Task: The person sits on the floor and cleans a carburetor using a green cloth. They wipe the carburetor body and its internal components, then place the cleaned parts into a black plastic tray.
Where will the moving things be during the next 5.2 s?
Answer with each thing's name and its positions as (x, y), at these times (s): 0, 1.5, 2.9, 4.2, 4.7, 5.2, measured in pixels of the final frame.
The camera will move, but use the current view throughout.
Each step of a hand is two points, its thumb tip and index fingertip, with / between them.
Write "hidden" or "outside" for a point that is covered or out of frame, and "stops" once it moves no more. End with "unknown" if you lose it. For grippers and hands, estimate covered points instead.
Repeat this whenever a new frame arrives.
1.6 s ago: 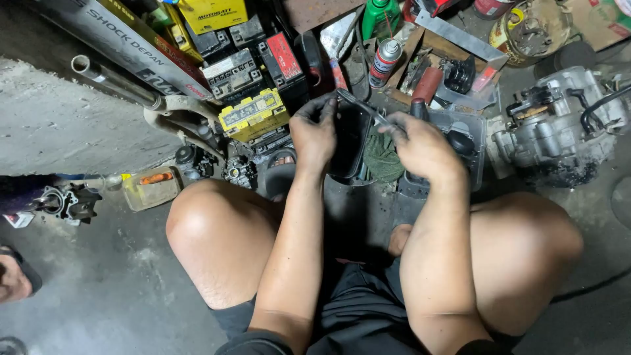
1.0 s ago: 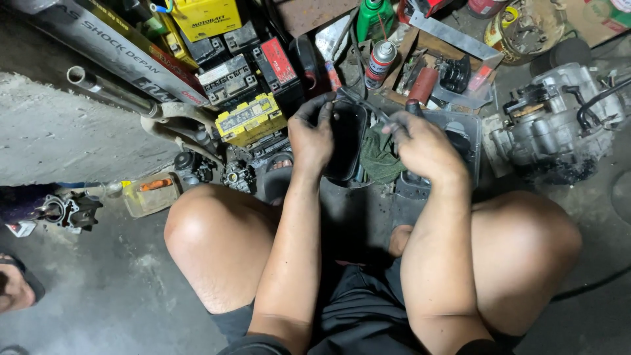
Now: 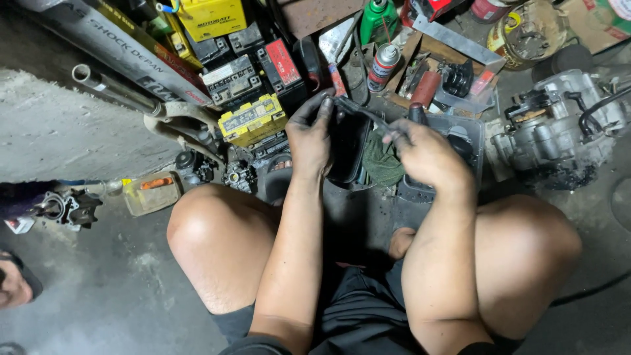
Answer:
green-handled cleaning brush: (377, 120) (373, 107) (374, 119) (383, 121) stops
small brass carburetor jet: (330, 96) (346, 97) (349, 95) (358, 98) stops
left hand: (327, 101)/(326, 91) (341, 97)/(340, 86) (347, 98)/(343, 87) (356, 104)/(351, 93) (358, 103)/(353, 92) (361, 107)/(354, 95)
right hand: (396, 138)/(387, 133) (378, 112)/(369, 107) (379, 134)/(372, 127) stops

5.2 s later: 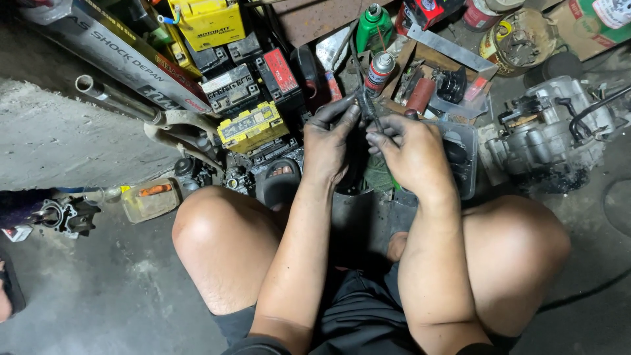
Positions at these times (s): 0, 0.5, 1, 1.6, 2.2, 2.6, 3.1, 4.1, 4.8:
green-handled cleaning brush: (377, 122) (377, 123) (374, 133) (374, 134) (374, 126) (378, 127) (377, 126) (386, 117) (366, 136)
small brass carburetor jet: (357, 102) (357, 103) (348, 100) (347, 98) (354, 103) (357, 105) (355, 103) (354, 110) (329, 97)
left hand: (359, 111)/(351, 99) (356, 109)/(348, 96) (346, 105)/(340, 92) (347, 105)/(340, 91) (353, 108)/(349, 97) (356, 112)/(348, 97) (354, 107)/(346, 96) (357, 116)/(349, 89) (328, 104)/(325, 87)
right hand: (379, 136)/(374, 129) (379, 137)/(376, 128) (378, 147)/(373, 136) (381, 150)/(375, 141) (380, 138)/(376, 131) (387, 141)/(381, 132) (380, 136)/(378, 127) (389, 123)/(387, 118) (365, 146)/(367, 137)

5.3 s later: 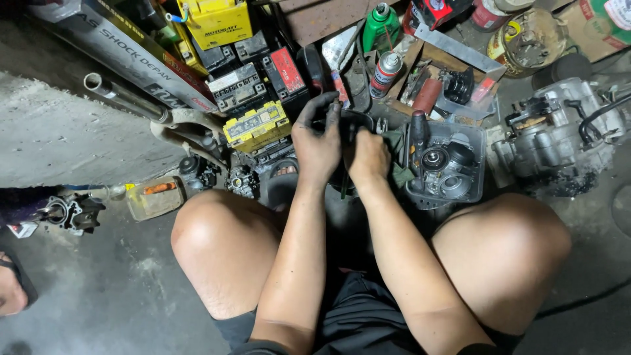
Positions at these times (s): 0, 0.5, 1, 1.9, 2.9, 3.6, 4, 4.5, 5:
green cloth: (396, 160) (396, 160) (392, 167) (449, 164) (598, 169) outside outside (613, 174) (591, 172)
left hand: (337, 108)/(338, 94) (345, 113)/(343, 104) (356, 116)/(356, 107) (396, 131)/(397, 112) (420, 133)/(407, 127) (422, 130)/(413, 131) (424, 130)/(419, 126) (423, 125)/(419, 124) (418, 122)/(417, 123)
right hand: (361, 151)/(358, 140) (370, 143)/(378, 137) (401, 163)/(405, 158) (408, 143)/(408, 121) (423, 145)/(426, 130) (424, 147)/(423, 138) (431, 141)/(424, 135) (435, 137)/(427, 130) (432, 139)/(423, 135)

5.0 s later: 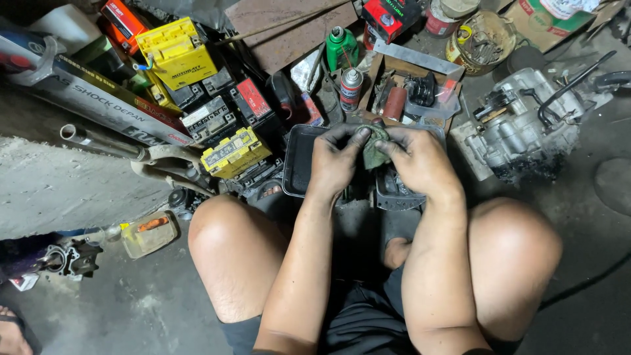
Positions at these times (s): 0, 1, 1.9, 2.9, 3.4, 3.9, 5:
green cloth: (373, 148) (368, 146) (362, 139) (369, 145) (367, 141) (365, 145) hidden
small brass carburetor jet: hidden hidden (376, 130) (382, 137) (382, 134) (392, 132) (381, 125)
left hand: (370, 129)/(369, 131) (364, 130)/(362, 134) (351, 121)/(358, 125) (366, 137)/(366, 134) (358, 126)/(358, 123) (369, 155)/(364, 151) (373, 134)/(371, 127)
right hand: (385, 143)/(376, 140) (376, 153)/(377, 134) (388, 141)/(388, 134) (390, 137)/(385, 138) (387, 134)/(380, 143) (399, 129)/(391, 132) (383, 133)/(385, 113)

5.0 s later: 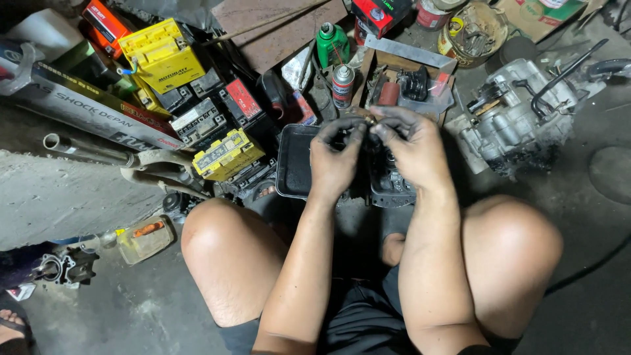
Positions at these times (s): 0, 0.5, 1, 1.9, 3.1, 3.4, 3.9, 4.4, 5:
small brass carburetor jet: (371, 120) (373, 122) (385, 144) hidden hidden hidden hidden hidden hidden
left hand: (363, 129)/(361, 122) (365, 129)/(364, 124) (376, 151)/(375, 143) (336, 143)/(332, 142) (303, 166)/(307, 146) (310, 172)/(311, 156) (307, 179)/(312, 180) (304, 179)/(306, 180) (305, 178)/(304, 179)
right hand: (373, 128)/(374, 107) (370, 138)/(371, 108) (394, 153)/(388, 142) (368, 155)/(367, 144) (326, 164)/(343, 160) (328, 160)/(345, 157) (327, 161)/(343, 156) (321, 168)/(338, 164) (321, 171)/(337, 168)

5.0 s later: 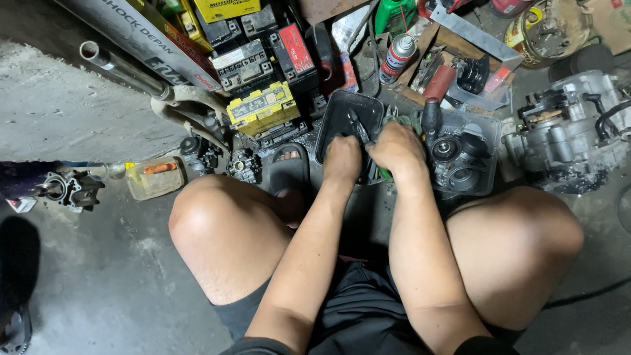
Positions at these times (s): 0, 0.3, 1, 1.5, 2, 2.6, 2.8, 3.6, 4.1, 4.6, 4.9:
green cloth: (399, 119) (399, 119) (399, 119) (399, 119) (399, 119) (399, 119) (397, 138) (400, 137) (414, 122) (412, 125) (408, 127)
small metal carburetor part: hidden hidden hidden hidden (354, 115) (357, 113) (363, 110) (390, 118) (394, 110) stops
left hand: (347, 147)/(345, 148) (347, 151)/(351, 154) (350, 157)/(353, 158) (347, 150)/(351, 149) (363, 125)/(359, 118) (357, 113)/(358, 110) (365, 113)/(363, 111) (393, 121)/(391, 117) (395, 113)/(391, 111) (400, 117)/(400, 110) (399, 115)/(403, 103)
right hand: (372, 145)/(387, 145) (370, 148)/(384, 147) (373, 146)/(379, 143) (383, 136)/(384, 135) (393, 138)/(403, 130) (412, 118)/(410, 117) (427, 102)/(419, 102) (405, 126)/(406, 114) (439, 104)/(428, 88) (412, 117)/(414, 102) (426, 109)/(425, 100)

